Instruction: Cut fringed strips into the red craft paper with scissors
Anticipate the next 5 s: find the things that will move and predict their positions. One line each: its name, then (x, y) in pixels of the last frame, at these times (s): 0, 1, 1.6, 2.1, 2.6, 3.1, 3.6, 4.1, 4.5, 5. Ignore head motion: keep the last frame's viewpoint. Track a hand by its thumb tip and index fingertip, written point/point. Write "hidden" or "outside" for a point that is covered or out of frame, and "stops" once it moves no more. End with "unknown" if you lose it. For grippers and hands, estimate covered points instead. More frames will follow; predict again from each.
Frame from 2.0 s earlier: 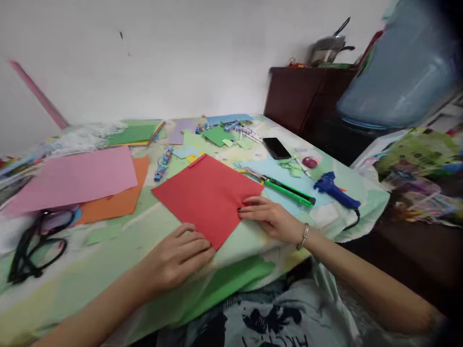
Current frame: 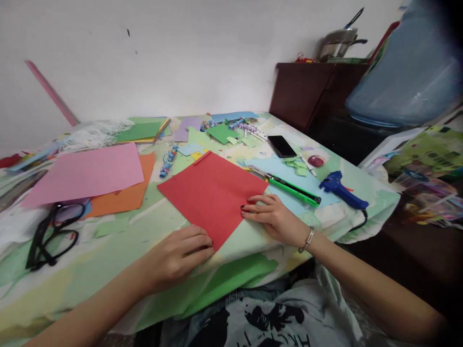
left hand: (205, 253)/(216, 256) (204, 254)/(215, 255) (200, 236)/(214, 238) (202, 249)/(217, 254) (206, 254)/(216, 255) (207, 253)/(215, 254) (205, 254)/(215, 255) (199, 247)/(216, 250) (208, 218)/(213, 214) (231, 231)/(225, 222)

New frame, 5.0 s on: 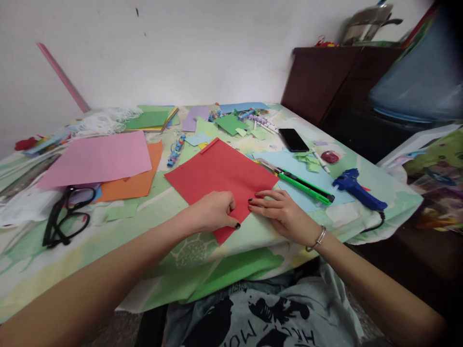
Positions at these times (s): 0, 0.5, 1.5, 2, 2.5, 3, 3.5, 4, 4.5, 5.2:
left hand: (238, 224)/(232, 214) (240, 221)/(230, 215) (234, 220)/(246, 205) (233, 221)/(247, 207) (234, 221)/(247, 207) (232, 221)/(238, 195) (215, 244)/(225, 230) (214, 254)/(225, 243) (213, 254)/(220, 239) (216, 255)/(230, 243)

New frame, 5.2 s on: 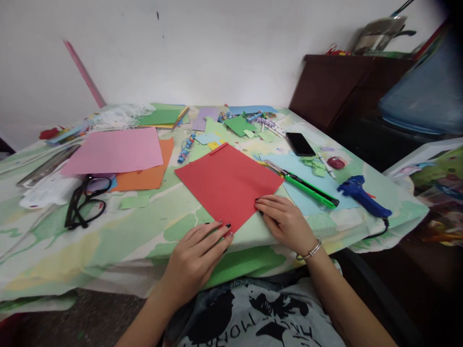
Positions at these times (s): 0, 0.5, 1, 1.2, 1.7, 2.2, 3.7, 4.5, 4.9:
green utility knife: (307, 188) (307, 188) (307, 188) (300, 181) (333, 190) (336, 231) (316, 227) stops
left hand: (221, 248)/(235, 238) (221, 249)/(235, 237) (225, 248)/(235, 237) (229, 241)/(237, 229) (227, 241)/(236, 238) (228, 212)/(235, 212) (259, 250)/(259, 218) (257, 247)/(258, 218) (256, 247)/(258, 218)
right hand: (264, 211)/(252, 207) (258, 215)/(250, 203) (280, 195)/(272, 180) (299, 188)/(298, 175) (315, 194)/(310, 178) (334, 239)/(316, 220) (317, 239)/(296, 222) (311, 239)/(292, 220) (310, 239)/(291, 219)

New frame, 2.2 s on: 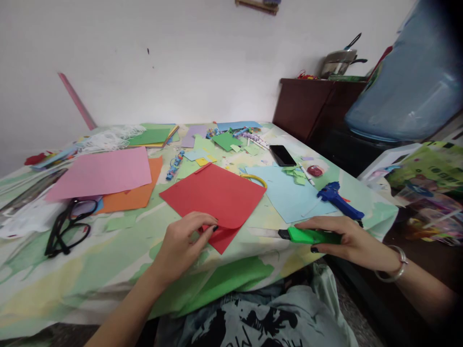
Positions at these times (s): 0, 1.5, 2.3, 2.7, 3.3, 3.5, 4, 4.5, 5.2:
small red paper strip: hidden hidden hidden hidden hidden hidden hidden (207, 166) (195, 152)
green utility knife: (304, 236) (286, 235) (282, 234) (281, 234) (278, 230) (280, 227) (281, 185) (290, 189) (290, 189)
left hand: (211, 226)/(218, 226) (246, 262)/(244, 230) (243, 259)/(243, 229) (243, 259)/(243, 229) (244, 259)/(244, 230) (242, 255)/(244, 231) (212, 244)/(220, 238) (198, 167)/(201, 166) (187, 155)/(188, 150)
right hand: (312, 245)/(296, 227) (298, 245)/(279, 230) (293, 246)/(276, 229) (292, 246)/(274, 228) (286, 243)/(269, 226) (292, 238)/(276, 220) (287, 189)/(280, 176) unknown

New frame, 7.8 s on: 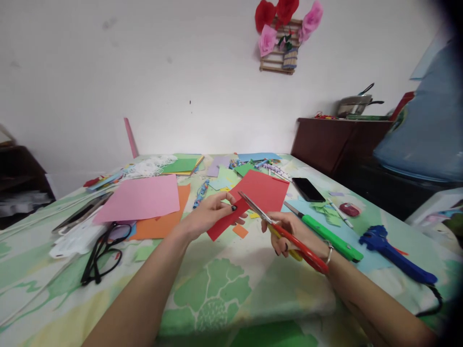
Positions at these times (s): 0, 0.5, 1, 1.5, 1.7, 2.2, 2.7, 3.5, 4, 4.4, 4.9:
red and yellow scissors: (282, 232) (291, 255) (289, 251) (289, 248) (291, 252) (288, 257) (288, 255) (276, 232) (272, 233) stops
left hand: (241, 204)/(239, 207) (246, 212)/(248, 209) (243, 203)/(246, 212) (242, 204)/(241, 209) (244, 206)/(238, 213) (246, 207)/(238, 215) (242, 203)/(236, 210) (241, 203)/(236, 205) stops
right hand: (273, 247)/(268, 231) (286, 268)/(278, 253) (280, 258)/(278, 257) (291, 263)/(284, 261) (298, 258)/(283, 255) (290, 268)/(285, 272) (288, 272)/(283, 269) (268, 244)/(267, 236) (267, 245)/(266, 236) stops

